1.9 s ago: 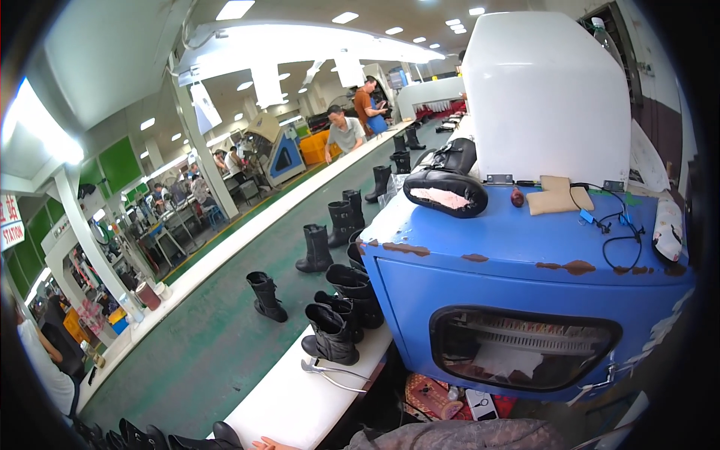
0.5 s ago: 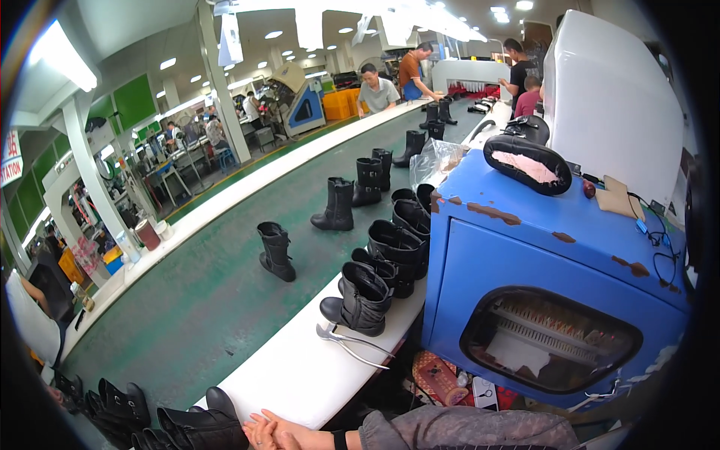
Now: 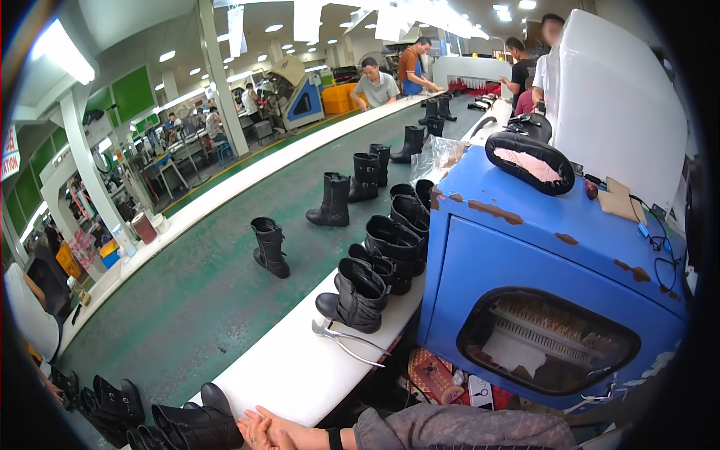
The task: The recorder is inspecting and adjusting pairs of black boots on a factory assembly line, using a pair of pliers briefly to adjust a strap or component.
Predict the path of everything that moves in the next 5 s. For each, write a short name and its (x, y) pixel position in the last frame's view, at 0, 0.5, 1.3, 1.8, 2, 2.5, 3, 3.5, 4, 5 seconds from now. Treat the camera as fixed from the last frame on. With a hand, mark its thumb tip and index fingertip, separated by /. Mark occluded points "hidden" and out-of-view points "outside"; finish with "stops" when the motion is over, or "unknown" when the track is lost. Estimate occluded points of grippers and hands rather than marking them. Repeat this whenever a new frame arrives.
black boot with pink sole patch: (529, 153) (529, 153) (527, 144) (432, 151) (287, 287) (248, 410) (294, 391) (293, 388) (271, 384) (235, 366)
left hand: (280, 428)/(268, 420) (268, 426)/(265, 419) (280, 428)/(276, 424) (276, 428)/(275, 424) (276, 430)/(273, 426) outside/(272, 418) (348, 443)/(286, 405) (351, 430)/(303, 404) (330, 412)/(265, 389) (293, 390)/(249, 372)
right hand: (264, 433)/(250, 423) (300, 446)/(277, 424) (538, 175)/(547, 148) (486, 199)/(497, 170) (352, 394)/(368, 328) outside/(294, 425) (331, 443)/(320, 410) (338, 436)/(328, 412) (343, 416)/(335, 402) (350, 417)/(346, 413)

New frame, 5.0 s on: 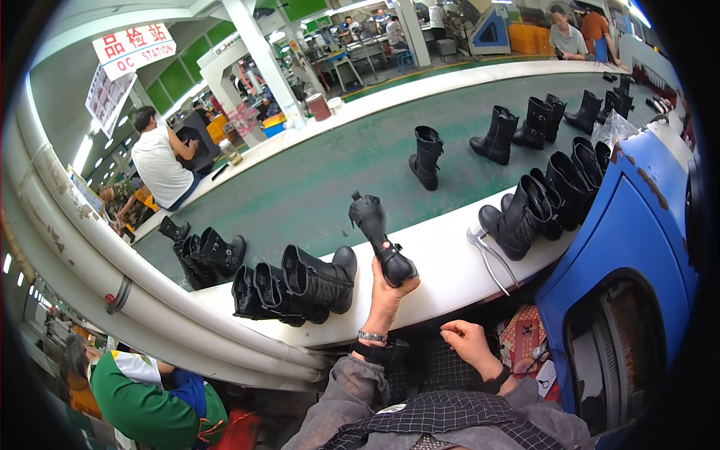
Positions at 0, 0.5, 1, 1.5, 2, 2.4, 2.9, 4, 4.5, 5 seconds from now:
black boot with pink sole patch: (379, 240) (396, 251) (486, 263) hidden hidden hidden hidden hidden hidden (684, 173)
black quilted boot: (425, 157) (425, 157) (425, 157) (425, 157) (425, 157) (425, 157) (425, 157) (407, 165) (403, 176) (406, 257)
left hand: (420, 280)/(389, 249) (424, 285)/(408, 265) (468, 354)/(460, 277) (404, 300)/(391, 285) (406, 299)/(396, 287) (408, 296)/(401, 285) (396, 298)/(391, 290) (397, 304)/(391, 294) (397, 302)/(390, 294) (388, 298)/(370, 274)
right hand: (444, 332)/(443, 327) (442, 327)/(450, 302) (450, 336)/(467, 295) (649, 254)/(678, 217) unknown

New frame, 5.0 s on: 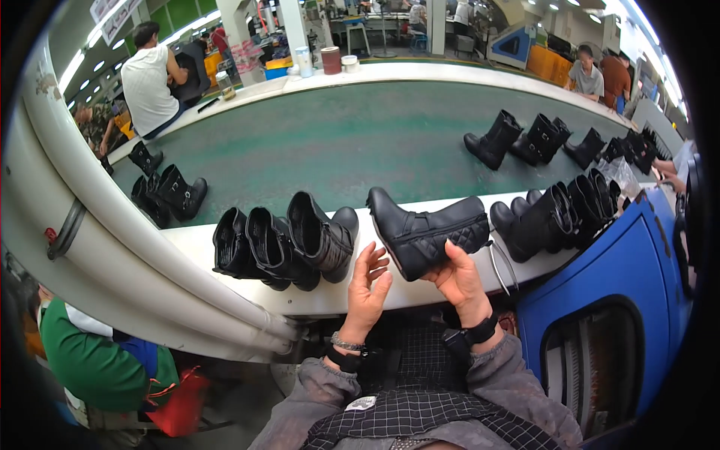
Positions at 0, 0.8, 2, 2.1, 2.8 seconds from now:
black quilted boot: (425, 233) (456, 249) stops
black quilted boot: (322, 234) (322, 234) (326, 233) (326, 233) (358, 254)
left hand: (391, 274)/(375, 243) (357, 281)/(327, 267) (350, 247)/(333, 244) (350, 247)/(334, 244) (355, 260)/(342, 248)
right hand: (449, 240)/(429, 235) (455, 265)/(440, 254) (458, 267)/(439, 256) (459, 267)/(440, 256) (461, 265)/(445, 254)

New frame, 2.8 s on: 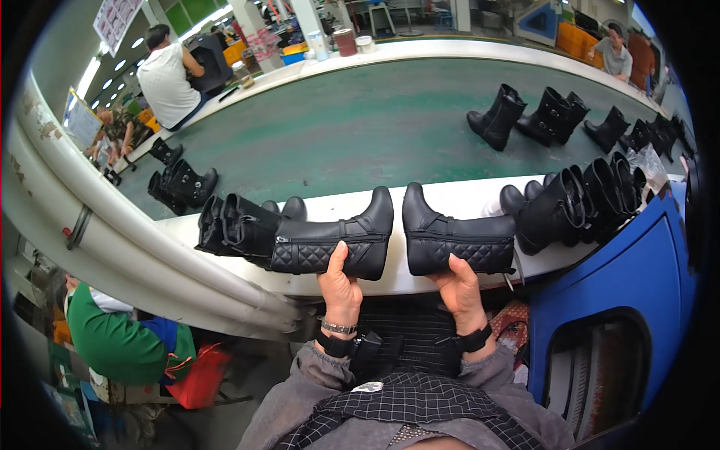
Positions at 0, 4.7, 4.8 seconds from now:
black quilted boot: (452, 238) (421, 274) (422, 274)
black quilted boot: (340, 241) hidden (349, 259)
right hand: (454, 256)/(439, 243) (407, 289)/(438, 271) (411, 288)/(441, 269)

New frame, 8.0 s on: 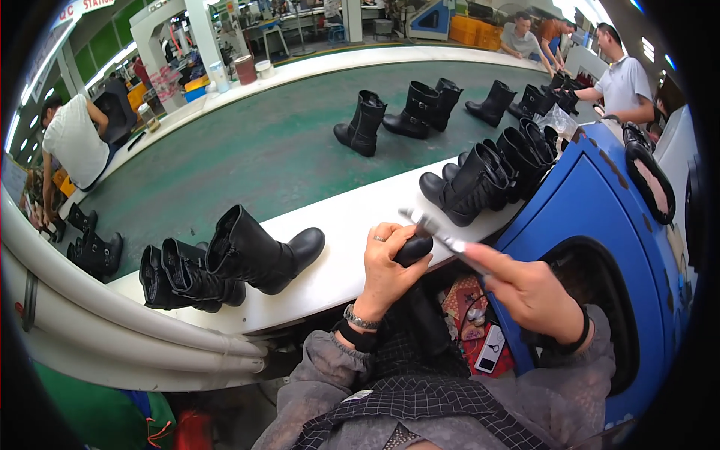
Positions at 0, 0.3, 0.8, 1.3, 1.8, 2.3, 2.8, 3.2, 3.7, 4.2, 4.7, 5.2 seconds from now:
black quilted boot: (420, 287) (418, 289) (416, 291) (413, 296) (411, 297) (406, 297) (400, 299) (401, 297) (405, 299) (410, 296) (404, 289) (407, 290)
metal lasting pliers: (444, 236) (456, 220) (438, 242) (442, 234) (465, 214) (444, 245) (446, 235) (455, 228) (459, 215) (459, 226) (442, 230) (441, 232)
left hand: (425, 255)/(416, 232) (426, 257)/(419, 231) (422, 257)/(417, 231) (422, 261)/(415, 237) (418, 264)/(413, 235) (413, 266)/(405, 237) (401, 268)/(390, 237) (402, 269)/(391, 236) (406, 272)/(394, 238) (408, 270)/(398, 236) (397, 260)/(377, 231) (411, 255)/(390, 227)
right hand: (497, 277)/(476, 241) (500, 273)/(487, 227) (487, 278)/(464, 242) (495, 274)/(472, 235) (511, 267)/(492, 223) (484, 276)/(463, 242) (490, 268)/(467, 232) (496, 254)/(471, 230) (506, 249)/(479, 228) (498, 254)/(475, 252) (454, 250)/(458, 242) (418, 299)/(416, 248)

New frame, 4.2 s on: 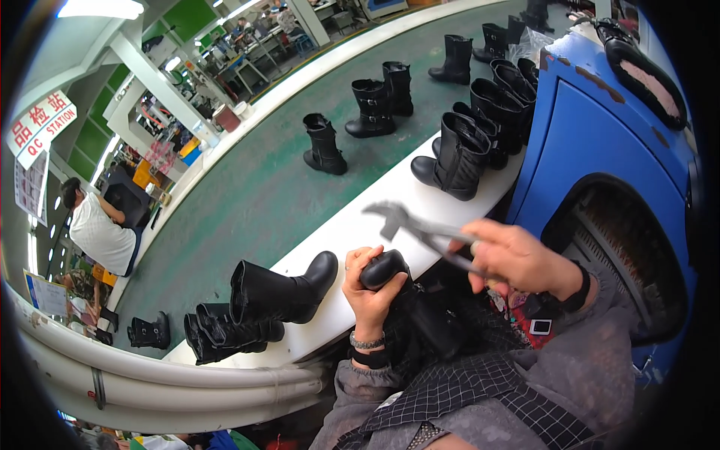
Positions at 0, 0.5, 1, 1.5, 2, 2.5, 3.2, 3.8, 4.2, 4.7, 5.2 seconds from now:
black quilted boot: (409, 301) (403, 296) (410, 293) (391, 273) (407, 229) (400, 227) (328, 210) (287, 160) (290, 180) (306, 217) (310, 225)
black quilted boot: (282, 292) (282, 292) (282, 292) (282, 292) (282, 292) (289, 287) (295, 290) (319, 313) (298, 299) (283, 261) (307, 258)
left hand: (403, 276)/(381, 248) (389, 270)/(361, 248) (402, 261)/(373, 240) (353, 256)/(330, 248) (300, 325)/(271, 328) (319, 294)/(292, 290) (325, 300)/(302, 301) (342, 320)/(320, 314) (329, 302)/(307, 296) (318, 272)/(296, 273) (348, 285)/(327, 284)
right hand: (476, 247)/(454, 249) (451, 238)/(455, 227) (430, 295)/(410, 250) (401, 294)/(396, 254) (414, 262)/(412, 251) (404, 267)/(407, 262) (329, 221)/(324, 200) (279, 168)/(290, 162) (291, 191)/(300, 183) (313, 235)/(322, 211) (337, 274)/(329, 197)

